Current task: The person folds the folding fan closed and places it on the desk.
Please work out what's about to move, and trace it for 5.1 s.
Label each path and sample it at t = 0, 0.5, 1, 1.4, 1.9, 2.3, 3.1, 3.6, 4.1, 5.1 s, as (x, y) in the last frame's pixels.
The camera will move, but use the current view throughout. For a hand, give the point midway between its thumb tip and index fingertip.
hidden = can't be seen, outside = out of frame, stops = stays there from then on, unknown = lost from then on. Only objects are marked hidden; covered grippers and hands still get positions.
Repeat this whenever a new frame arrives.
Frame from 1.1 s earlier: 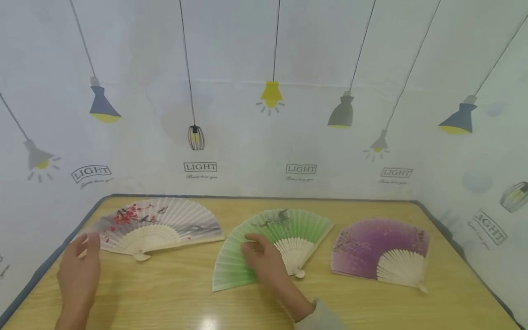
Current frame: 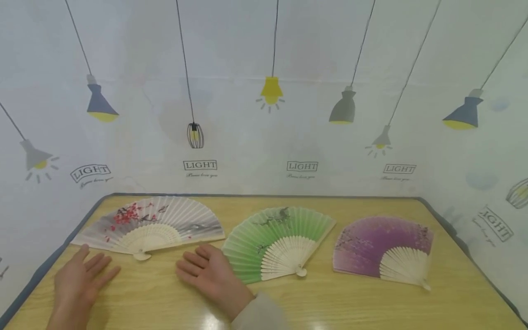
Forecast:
white folding fan with red blossoms: (152, 224) (152, 224) (150, 223) (151, 222) (151, 215) (176, 205) (236, 196) (241, 199) (244, 203) (240, 204)
left hand: (93, 241) (97, 243) (102, 246) (109, 245) (121, 236) (151, 227) (200, 217) (206, 218) (209, 218) (209, 215)
right hand: (202, 243) (200, 235) (198, 233) (203, 229) (206, 225) (223, 219) (276, 219) (283, 221) stops

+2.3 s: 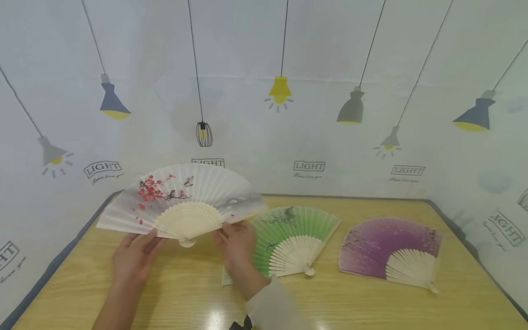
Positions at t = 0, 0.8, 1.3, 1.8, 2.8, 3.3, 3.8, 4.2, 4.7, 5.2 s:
white folding fan with red blossoms: (186, 202) (243, 194) (247, 198) (251, 201) (248, 203) (248, 206) (248, 209) (248, 211) (249, 214) (249, 216)
left hand: (160, 223) (208, 215) (213, 216) (216, 216) (216, 213) (217, 213) (217, 214) (220, 214) (222, 215) (224, 215)
right hand: (230, 217) (282, 218) (289, 221) (292, 219) (288, 218) (287, 218) (284, 218) (282, 217) (279, 217) (277, 217)

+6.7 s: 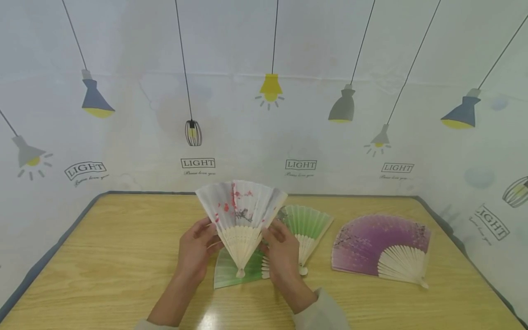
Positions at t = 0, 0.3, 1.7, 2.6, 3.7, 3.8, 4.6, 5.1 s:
white folding fan with red blossoms: (241, 222) (241, 221) (240, 227) (239, 230) (239, 235) (239, 235) (239, 237) (238, 239)
left hand: (219, 218) (220, 218) (225, 221) (226, 221) (229, 224) stops
right hand: (265, 219) (264, 219) (260, 223) (256, 225) (252, 227) (252, 227) (248, 229) (246, 229)

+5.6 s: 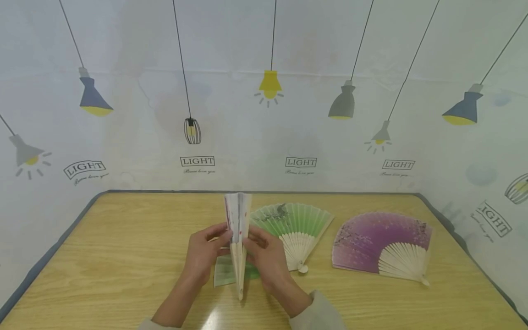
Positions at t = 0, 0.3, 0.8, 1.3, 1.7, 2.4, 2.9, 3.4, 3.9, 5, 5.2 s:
white folding fan with red blossoms: (238, 238) (237, 240) (237, 241) (235, 243) (219, 240) (179, 242) (167, 242) (163, 242) (163, 245) stops
left hand: (234, 224) (235, 225) (237, 225) (235, 225) (221, 219) (182, 225) (173, 227) (167, 230) (166, 235) (206, 226) (220, 232)
right hand: (245, 228) (243, 229) (243, 229) (242, 229) (229, 227) (191, 237) (180, 238) (175, 234) (174, 236) (250, 226) (283, 227)

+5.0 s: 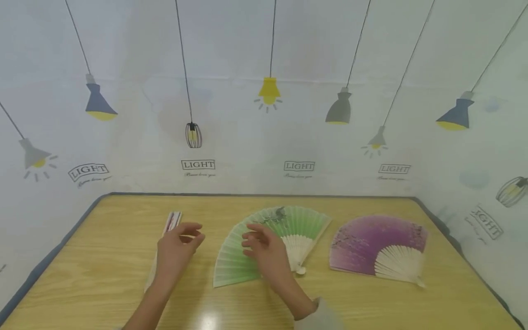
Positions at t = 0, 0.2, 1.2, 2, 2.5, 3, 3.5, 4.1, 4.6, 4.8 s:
green folding fan: (276, 234) (276, 234) (276, 234) (279, 222) (272, 205) (263, 204) (261, 205) (258, 207) stops
left hand: (207, 227) (220, 233) (251, 251) (254, 252) (242, 232) (229, 223) stops
right hand: (249, 228) (281, 229) (316, 241) (308, 230) (299, 219) (292, 223) (290, 228) (288, 225) stops

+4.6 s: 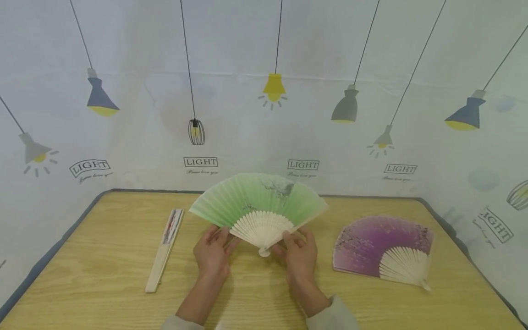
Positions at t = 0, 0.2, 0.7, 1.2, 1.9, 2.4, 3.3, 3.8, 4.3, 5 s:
green folding fan: (262, 210) (261, 210) (259, 213) (258, 215) (257, 216) (256, 218) (254, 219) (253, 222) stops
right hand: (289, 225) (288, 225) (284, 225) (284, 226) (281, 225) (278, 225) (272, 225) (271, 228) (268, 228) (264, 228)

